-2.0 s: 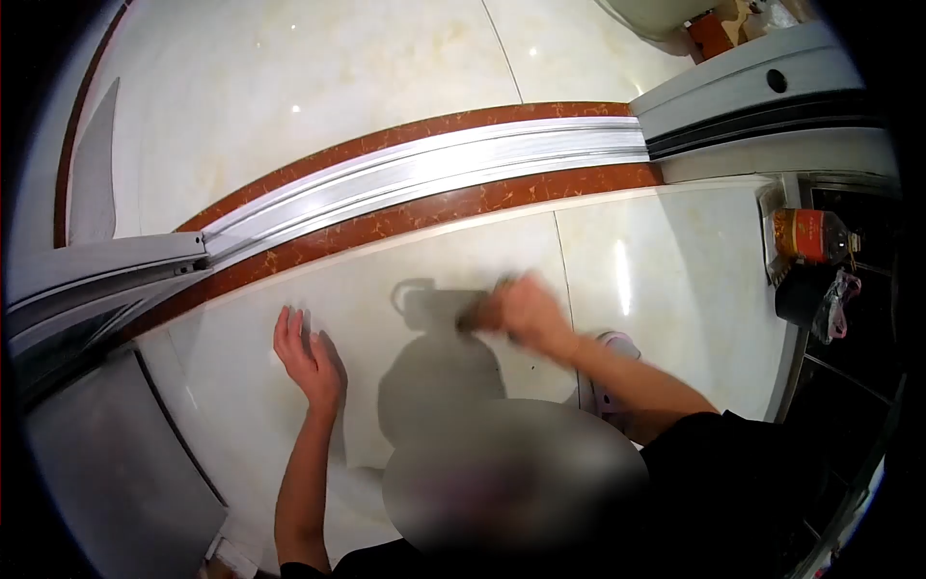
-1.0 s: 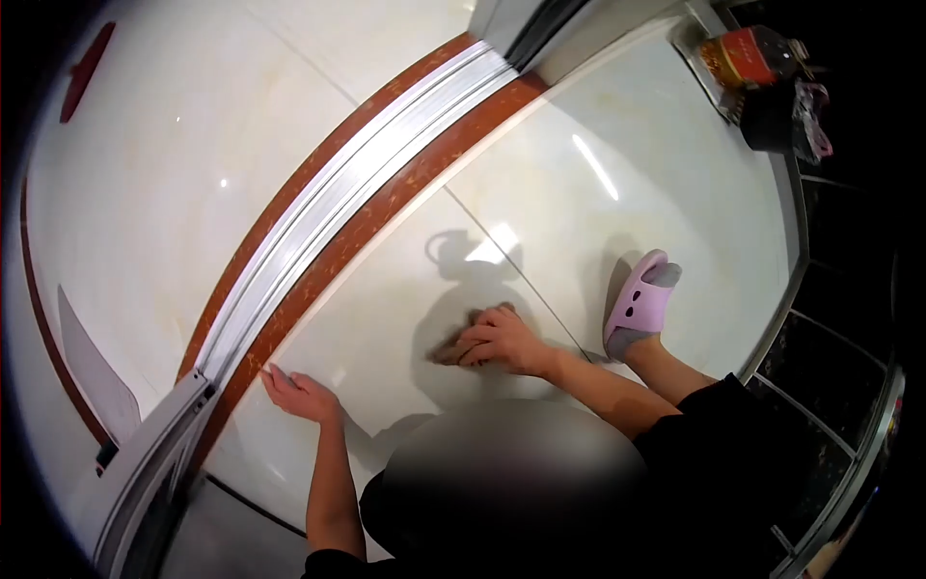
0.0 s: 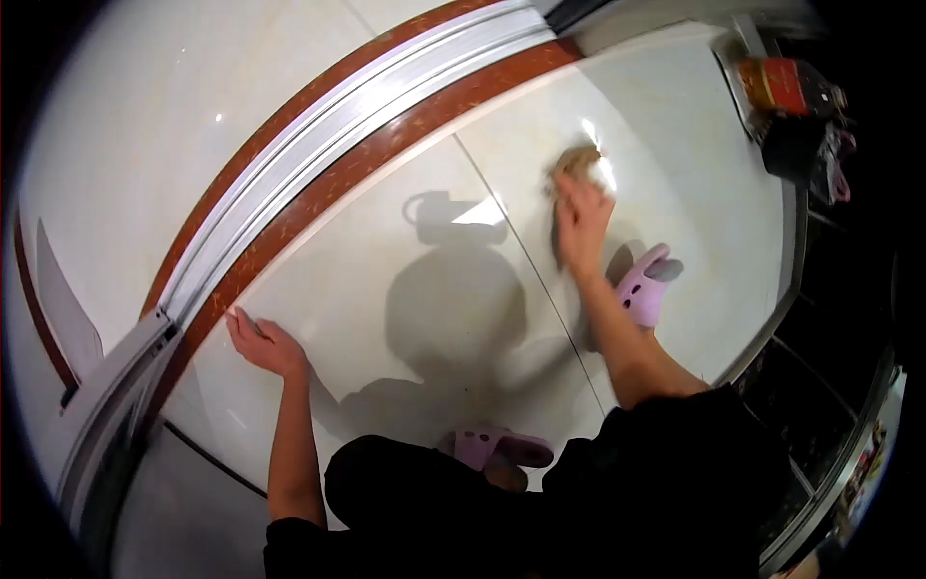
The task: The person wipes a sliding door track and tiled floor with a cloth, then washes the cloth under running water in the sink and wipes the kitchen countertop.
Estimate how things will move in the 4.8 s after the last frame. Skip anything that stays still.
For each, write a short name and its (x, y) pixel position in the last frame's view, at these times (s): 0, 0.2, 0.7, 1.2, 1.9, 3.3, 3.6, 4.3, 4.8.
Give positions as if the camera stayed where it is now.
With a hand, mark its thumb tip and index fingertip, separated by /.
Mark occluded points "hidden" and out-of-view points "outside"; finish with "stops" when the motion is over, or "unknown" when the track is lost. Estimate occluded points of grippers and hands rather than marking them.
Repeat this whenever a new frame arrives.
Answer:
brown cleaning cloth: (577, 168) (431, 358) (403, 286) (302, 289) (301, 301) (523, 415) (288, 411) (366, 486) (485, 465)
left hand: (259, 324)/(238, 309) (257, 322)/(235, 307) (259, 323)/(234, 309) (254, 325)/(231, 317) (531, 523)/(530, 517) (537, 466)/(522, 472) stops
right hand: (565, 201)/(557, 178) (466, 366)/(447, 363) (430, 295)/(401, 280) (330, 273)/(302, 300) (329, 278)/(300, 311) (515, 413)/(517, 412) (308, 400)/(293, 409) (369, 483)/(361, 483) (483, 467)/(483, 462)

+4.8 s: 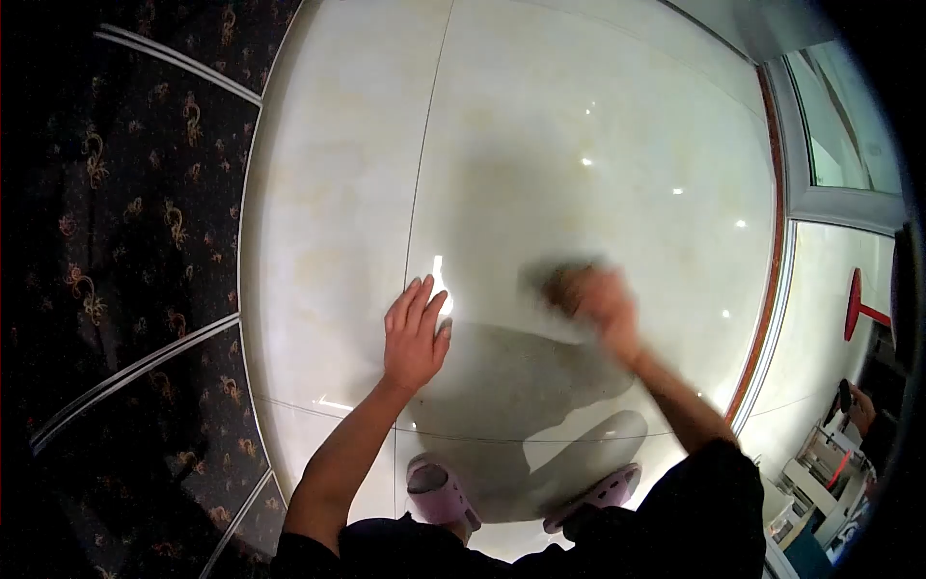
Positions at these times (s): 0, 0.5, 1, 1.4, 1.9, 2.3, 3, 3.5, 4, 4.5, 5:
brown cleaning cloth: (563, 287) (461, 319) (442, 200) (449, 257) (450, 424) (268, 226) (464, 110) (537, 330) (517, 417) (634, 310) (734, 371)
left hand: (447, 328)/(442, 295) (444, 331)/(422, 290) (369, 328)/(358, 304) (291, 373)/(270, 361) (292, 373)/(267, 359) (293, 375)/(268, 360) (289, 373)/(270, 358) (292, 373)/(274, 359) (289, 369)/(272, 358) (273, 357)/(259, 349) (390, 345)/(372, 314)
right hand: (593, 300)/(572, 290) (476, 339)/(451, 312) (470, 229)/(456, 214) (478, 263)/(466, 250) (466, 418)/(448, 411) (279, 245)/(265, 241) (471, 139)/(456, 126) (561, 322)/(545, 305) (539, 429)/(530, 429) (637, 336)/(626, 323) (729, 396)/(738, 380)

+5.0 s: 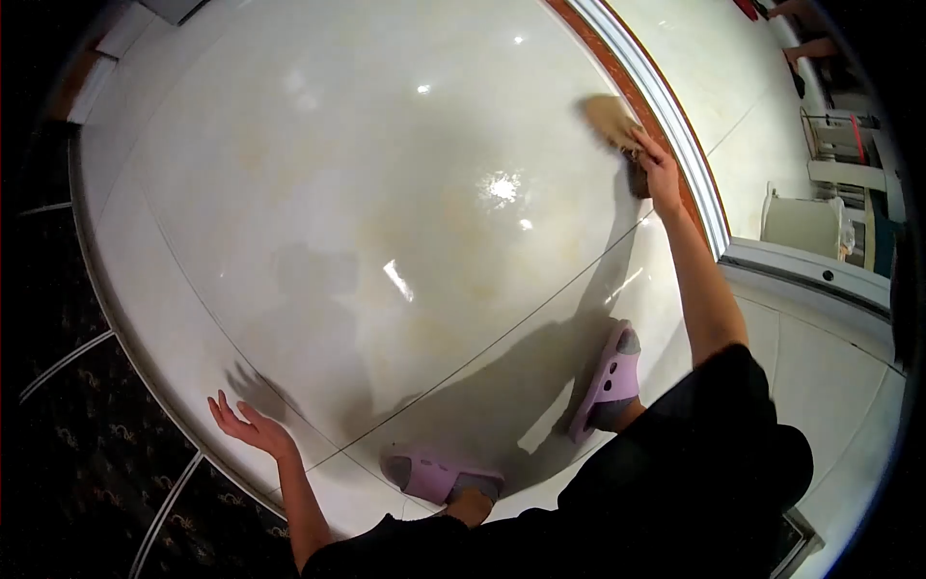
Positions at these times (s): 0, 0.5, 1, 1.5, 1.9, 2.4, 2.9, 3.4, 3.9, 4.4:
brown cleaning cloth: (616, 127) (430, 373) (418, 374) (272, 253) (326, 326) (321, 325) (343, 343) (280, 380) (251, 399) (367, 462)
left hand: (238, 402)/(221, 392) (239, 406)/(220, 395) (271, 460)/(253, 456) (337, 495)/(331, 491) (343, 499)/(339, 500) (446, 560)/(432, 562) (392, 514)/(378, 516) (363, 508)/(352, 512) stops
right hand: (639, 155)/(631, 131) (456, 382)/(439, 387) (422, 385)/(403, 391) (289, 252)/(268, 261) (345, 315)/(327, 342) (336, 309)/(315, 339) (360, 335)/(338, 345) (291, 376)/(277, 384) (253, 396)/(243, 395) (377, 458)/(379, 476)

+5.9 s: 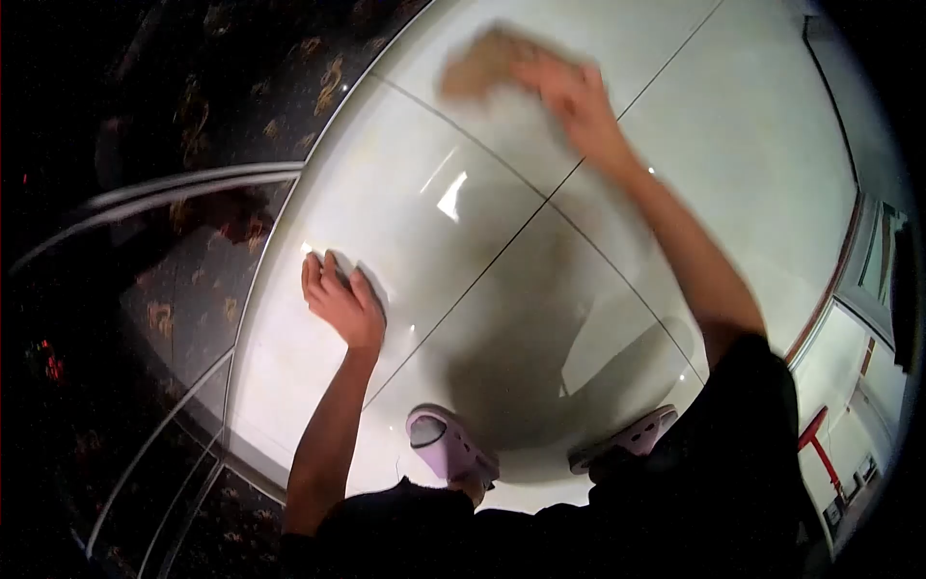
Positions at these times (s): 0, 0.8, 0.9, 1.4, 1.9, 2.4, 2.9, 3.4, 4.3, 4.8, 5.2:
brown cleaning cloth: (495, 64) (550, 80) (521, 120) (706, 245) (639, 355) (560, 375) (612, 274) (535, 100) (475, 352) (581, 315) (565, 378)
left hand: (355, 271)/(329, 254) (354, 273)/(330, 255) (356, 274)/(331, 254) (353, 279)/(331, 255) (346, 289)/(328, 262) (369, 287)/(349, 254) (319, 296)/(304, 271) (337, 314)/(322, 293) (343, 314)/(328, 290) (531, 227)/(529, 191) (532, 231)/(536, 197)
right hand: (543, 93)/(514, 76) (562, 95)/(545, 72) (538, 153)/(532, 128) (735, 258)/(737, 230) (638, 370)/(645, 353) (552, 406)/(551, 390) (617, 288)/(615, 273) (546, 115)/(521, 93) (506, 364)/(477, 357) (600, 341)/(589, 326) (570, 400)/(568, 384)

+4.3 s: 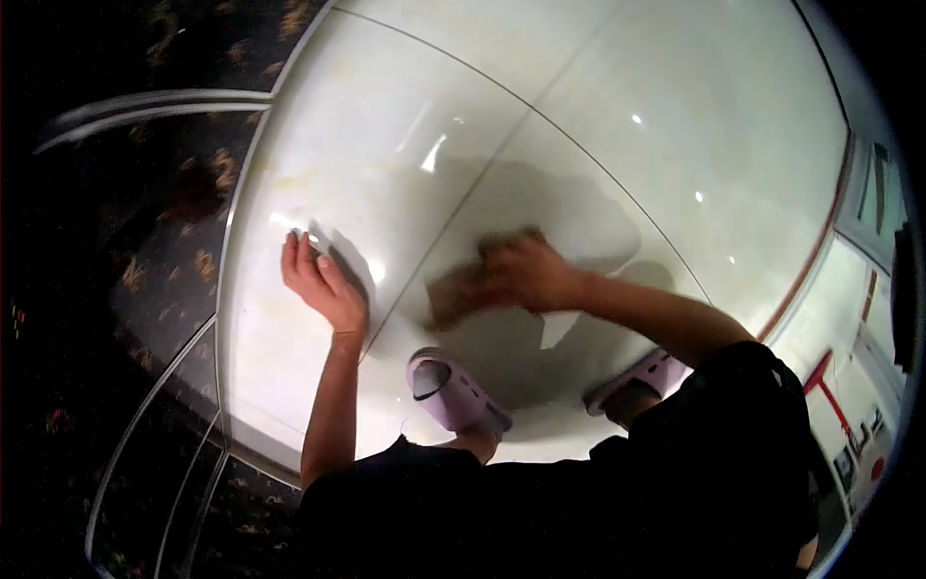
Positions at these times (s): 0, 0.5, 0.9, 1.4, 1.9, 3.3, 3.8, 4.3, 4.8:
brown cleaning cloth: (470, 285) (581, 239) (571, 310) (620, 312) (686, 307) (647, 381) (645, 325) (605, 341) (537, 378)
left hand: (323, 256)/(305, 234) (518, 134)/(511, 101) (519, 144)/(519, 109) (515, 149)/(518, 114) (525, 158)/(523, 122) (625, 305)/(646, 290) (617, 300)/(634, 306) (565, 322)/(587, 322) (503, 394)/(508, 387)
right hand: (506, 296)/(474, 291) (604, 266)/(591, 249) (578, 334)/(575, 315) (616, 329)/(607, 323) (673, 331)/(676, 315) (620, 401)/(648, 384) (654, 346)/(666, 331) (609, 368)/(627, 342) (516, 395)/(548, 377)

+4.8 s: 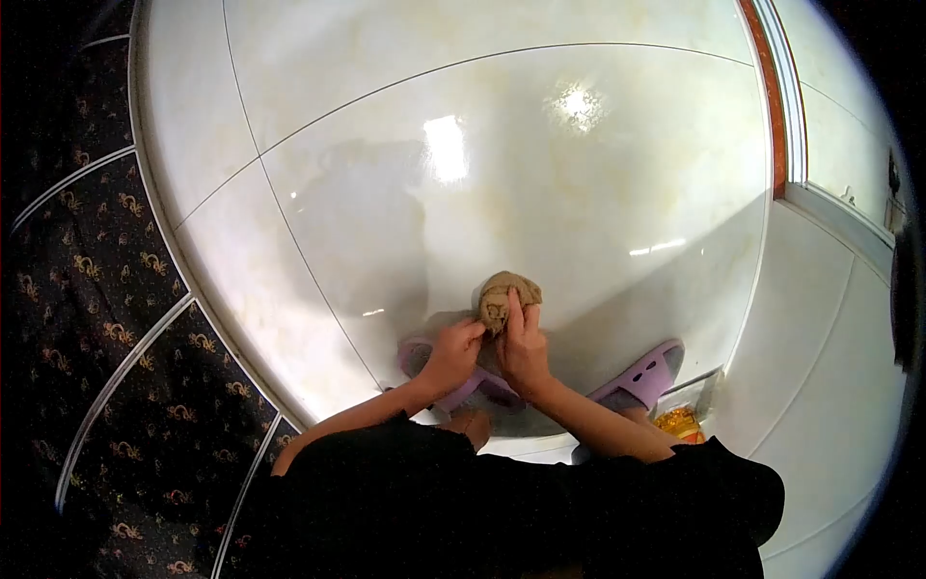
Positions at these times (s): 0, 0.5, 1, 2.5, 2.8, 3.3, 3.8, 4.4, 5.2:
brown cleaning cloth: (508, 300) (542, 202) (507, 291) (555, 313) (556, 330) (654, 321) (643, 331) (515, 344) (552, 492)
left hand: (478, 340)/(485, 329) (432, 281)/(444, 266) (389, 258)/(387, 233) (389, 247)/(394, 225) (390, 245)/(395, 223) (396, 253)/(409, 230) (395, 256)/(408, 231) (399, 262)/(412, 232) (402, 418)/(407, 400)
right hand: (499, 331)/(515, 291) (560, 226)/(551, 186) (532, 310)/(496, 294) (565, 341)/(539, 325) (561, 355)/(541, 339) (644, 335)/(660, 310) (630, 328)/(660, 321) (524, 367)/(502, 362) (545, 492)/(532, 455)

